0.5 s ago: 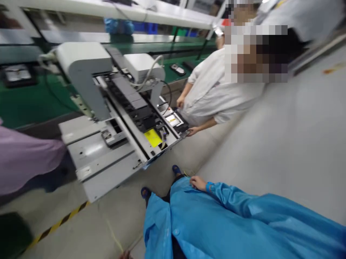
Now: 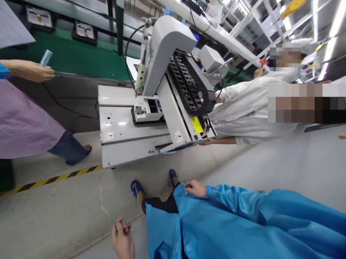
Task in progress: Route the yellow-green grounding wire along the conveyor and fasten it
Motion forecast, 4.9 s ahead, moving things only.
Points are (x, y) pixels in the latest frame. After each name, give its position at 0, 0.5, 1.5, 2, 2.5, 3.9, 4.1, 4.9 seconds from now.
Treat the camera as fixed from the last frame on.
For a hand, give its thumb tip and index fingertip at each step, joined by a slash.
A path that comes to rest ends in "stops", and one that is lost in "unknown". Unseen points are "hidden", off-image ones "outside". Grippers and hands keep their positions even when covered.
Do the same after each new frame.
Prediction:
yellow-green grounding wire: (107, 213) (132, 201) (179, 170) (179, 166) (184, 165) (193, 174) (195, 172) (183, 169)
left hand: (122, 219)/(123, 218) (138, 200)/(141, 200) unknown
right hand: (184, 188)/(184, 190) (191, 173)/(191, 177) (183, 177)/(187, 177) (183, 169)/(181, 172) (186, 164)/(181, 164) (192, 167)/(190, 167) (194, 167)/(192, 167) (187, 175)/(185, 174)

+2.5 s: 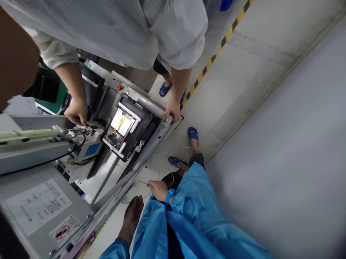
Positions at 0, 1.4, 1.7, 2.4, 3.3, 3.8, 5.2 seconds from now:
yellow-green grounding wire: (150, 186) (157, 202) (157, 200) (150, 193) (159, 184) (148, 201) outside
right hand: (150, 186)/(147, 186) (161, 183)/(160, 183) (158, 189)/(156, 189) (152, 205)/(148, 206) (162, 197)/(160, 199) (156, 193)/(156, 194) outside

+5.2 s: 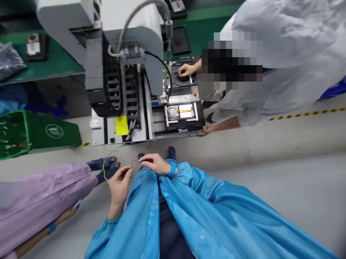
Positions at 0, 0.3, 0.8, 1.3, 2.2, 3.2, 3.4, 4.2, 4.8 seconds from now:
yellow-green grounding wire: (127, 165) (104, 167) (53, 167) (40, 151) (24, 113) (19, 113) (16, 112) (12, 119) (11, 127)
left hand: (132, 169)/(130, 166) (109, 166)/(110, 162) (60, 165)/(69, 161) (42, 151)/(45, 147) (15, 110)/(23, 113) (14, 108)/(26, 111) (5, 108)/(19, 113) (2, 118)/(10, 118) outside/(6, 128)
right hand: (141, 163)/(138, 161) (116, 164)/(113, 163) (67, 164)/(68, 163) (46, 149)/(52, 152) (22, 112)/(25, 116) (15, 113)/(14, 113) (16, 113)/(16, 114) (13, 116)/(14, 121) (6, 127)/(12, 129)

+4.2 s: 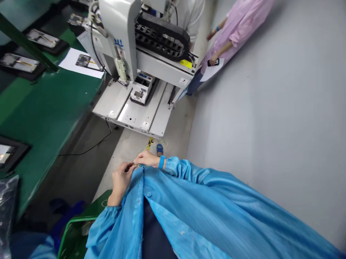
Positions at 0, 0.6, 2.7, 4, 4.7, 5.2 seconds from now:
yellow-green grounding wire: (136, 163) (140, 173) (172, 147) (80, 134) (73, 137) (88, 149)
left hand: (135, 166)/(134, 165) (141, 178)/(138, 179) (114, 185)/(110, 175) (65, 146)/(58, 139) (66, 136)/(70, 138) (86, 149)/(87, 151)
right hand: (133, 162)/(137, 165) (138, 177)/(140, 177) (169, 142)/(167, 147) (90, 133)/(92, 140) (70, 134)/(76, 140) (90, 147)/(90, 151)

